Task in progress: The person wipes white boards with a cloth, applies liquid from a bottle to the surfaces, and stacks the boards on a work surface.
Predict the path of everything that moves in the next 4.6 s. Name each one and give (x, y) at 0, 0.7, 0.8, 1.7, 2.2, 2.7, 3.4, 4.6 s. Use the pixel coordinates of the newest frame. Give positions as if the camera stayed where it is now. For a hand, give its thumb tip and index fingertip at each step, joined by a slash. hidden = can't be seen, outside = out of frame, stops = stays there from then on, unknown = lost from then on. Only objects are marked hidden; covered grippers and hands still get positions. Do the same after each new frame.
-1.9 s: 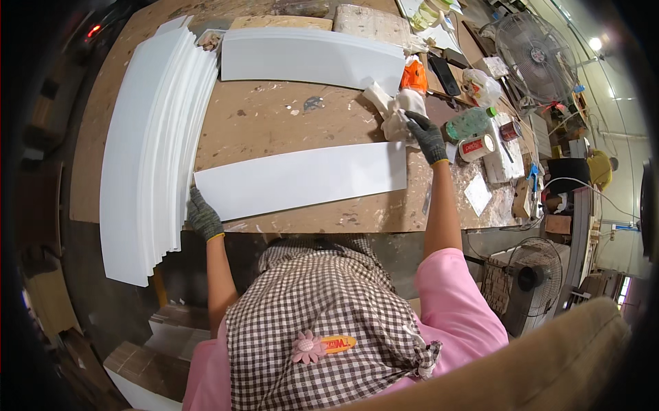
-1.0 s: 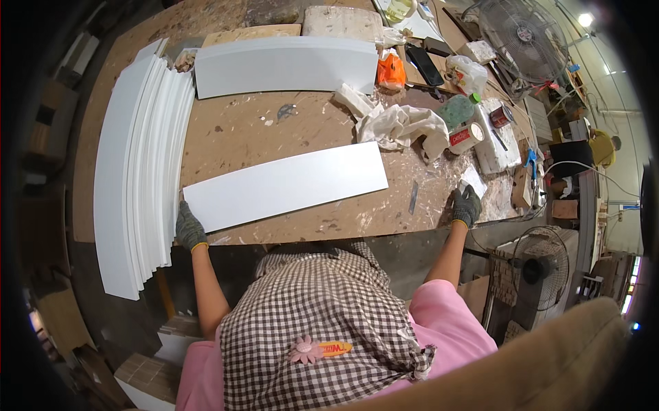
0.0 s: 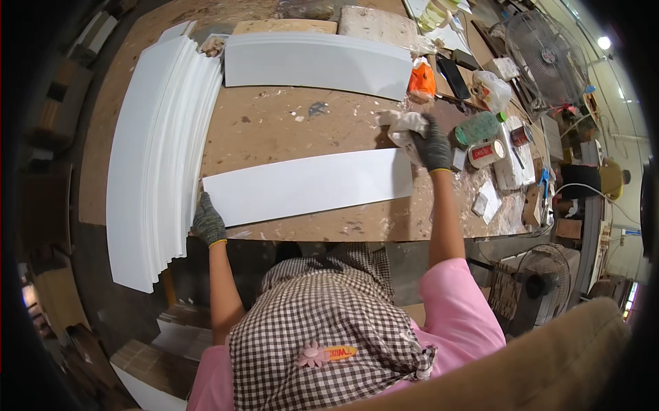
white board: (311, 185) (311, 185) (319, 183) (274, 184) (115, 186) (129, 164) stops
white board: (321, 65) (321, 65) (321, 65) (321, 65) (321, 65) (321, 65) (321, 65) (312, 188)
white cloth: (406, 129) (200, 161) (215, 161) (342, 221) (134, 235) (130, 262) (343, 104) (405, 168)
left hand: (205, 200)/(201, 195) (216, 201)/(215, 207) (220, 195)/(218, 196) (163, 261)/(174, 243) (120, 290)/(117, 271) (107, 279)/(109, 269) (216, 146)/(228, 137) (226, 190)/(228, 195)
right hand: (412, 133)/(421, 122) (212, 175)/(207, 171) (224, 184)/(226, 169) (388, 190)/(383, 174) (149, 205)/(159, 193) (187, 225)/(191, 217) (370, 108)/(371, 102) (420, 156)/(428, 148)

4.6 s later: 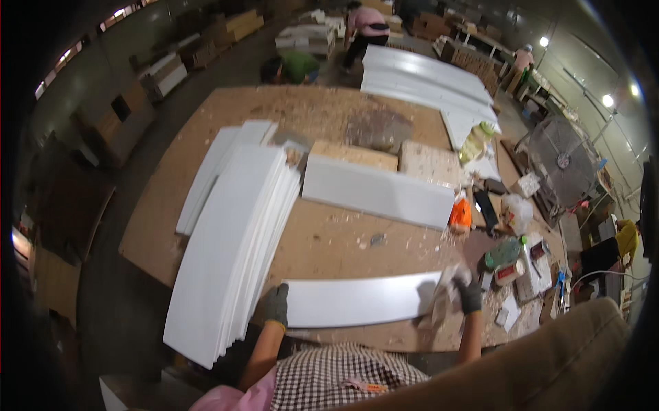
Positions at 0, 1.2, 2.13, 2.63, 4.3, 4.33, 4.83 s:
white board: (366, 300) (375, 293) (371, 295) (373, 282) (381, 293) stops
white cloth: (447, 292) (298, 303) (432, 269) (474, 280) (314, 295) (316, 293) (326, 234)
left hand: (287, 285)/(285, 289) (280, 269)/(294, 274) (272, 278)/(276, 280) (257, 282)/(273, 269) (263, 272)/(285, 271) (264, 274)/(286, 276) (296, 290)/(297, 284)
right hand: (456, 278)/(462, 271) (314, 331)/(308, 309) (443, 276)/(451, 270) (492, 291)/(493, 283) (331, 328)/(324, 310) (336, 324)/(330, 306) (361, 248)/(370, 220)

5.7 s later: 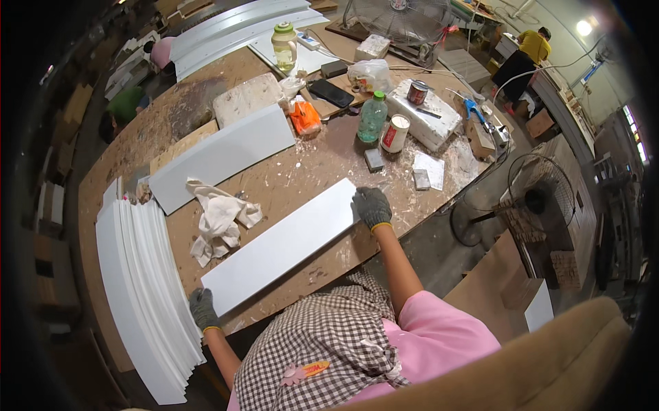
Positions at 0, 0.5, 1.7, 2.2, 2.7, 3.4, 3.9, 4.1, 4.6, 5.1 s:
small white sanding block: (421, 180) (421, 180) (415, 181) (387, 177) (350, 173) (350, 173) (337, 179) (338, 180) (329, 175) hidden
thin metal scraper blade: (385, 210) (387, 212) (424, 112) stops
left hand: (207, 292)/(205, 291) (202, 286)/(208, 284) (196, 289)/(201, 288) (197, 294)/(200, 290) (197, 294)/(200, 290) (199, 294)/(201, 293) (198, 292)/(202, 292) (200, 292)/(201, 289) (192, 296)/(207, 282) (197, 297)/(213, 281)
right hand: (352, 199)/(360, 192) (393, 221)/(398, 217) (413, 189)/(424, 174) (430, 181)/(436, 172) (364, 181)/(358, 169) (359, 182)/(356, 172) (353, 183)/(343, 177) (355, 182)/(344, 178) (345, 179)/(336, 172) (213, 266)/(206, 262)

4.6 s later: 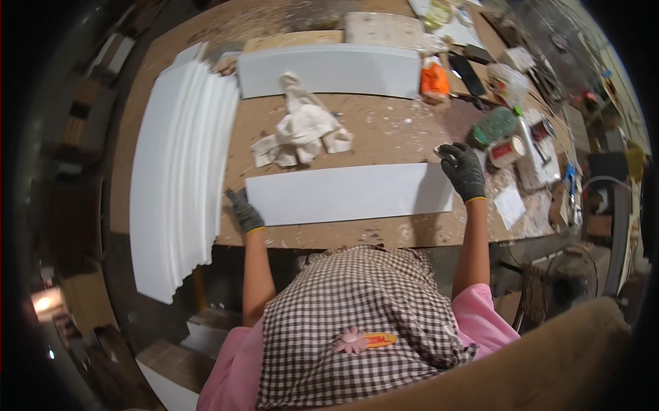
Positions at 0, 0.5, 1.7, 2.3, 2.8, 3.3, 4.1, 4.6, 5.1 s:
white board: (350, 193) (350, 193) (337, 195) (347, 191) (324, 197) (324, 197) (344, 191) (342, 203) (171, 143)
white cloth: (303, 128) (303, 128) (303, 128) (303, 128) (316, 150) (249, 180) (441, 144) (450, 177) (180, 225)
small white sanding block: (438, 151) hidden hidden (507, 223) stops
left hand: (227, 191)/(248, 183) (233, 195)/(257, 185) (244, 195)/(248, 186) (249, 191)/(251, 185) (251, 194)/(252, 189) (261, 174)/(252, 171) (245, 181)/(249, 187) (242, 231)/(252, 224) (165, 289)/(165, 273)
right hand: (446, 163)/(442, 151) (271, 175)/(265, 166) (438, 191)/(447, 180) (398, 153)/(409, 138) (328, 145)/(337, 136) (269, 175)/(271, 163) (452, 160)/(464, 156) (463, 183)/(453, 168) (200, 252)/(213, 262)

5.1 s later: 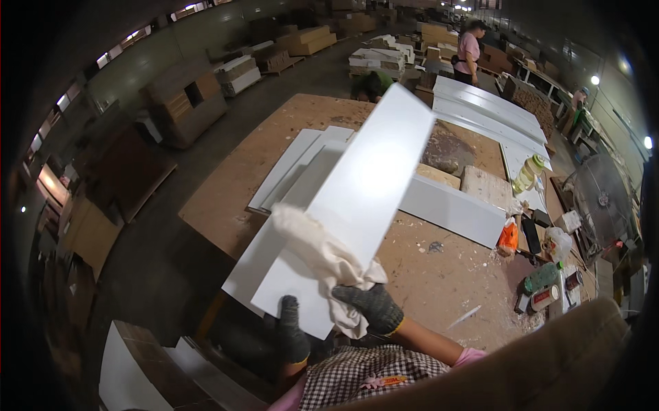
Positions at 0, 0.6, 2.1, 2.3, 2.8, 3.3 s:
white board: (355, 200) (303, 222) (266, 215) stops
white board: (451, 211) (451, 211) (441, 209) (441, 224) (424, 303) (421, 306)
white cloth: (327, 262) (303, 287) (479, 237) (489, 250) (501, 304) (350, 287)
left hand: (294, 300)/(289, 288) (249, 302)/(244, 296) (383, 190)/(371, 186) (376, 203)/(361, 199) (344, 273)/(344, 277) (347, 280)/(343, 271)
right hand: (336, 291)/(337, 305) (311, 317)/(315, 291) (492, 232)/(497, 226) (503, 247)/(506, 242) (512, 301)/(518, 291) (371, 311)/(368, 291)

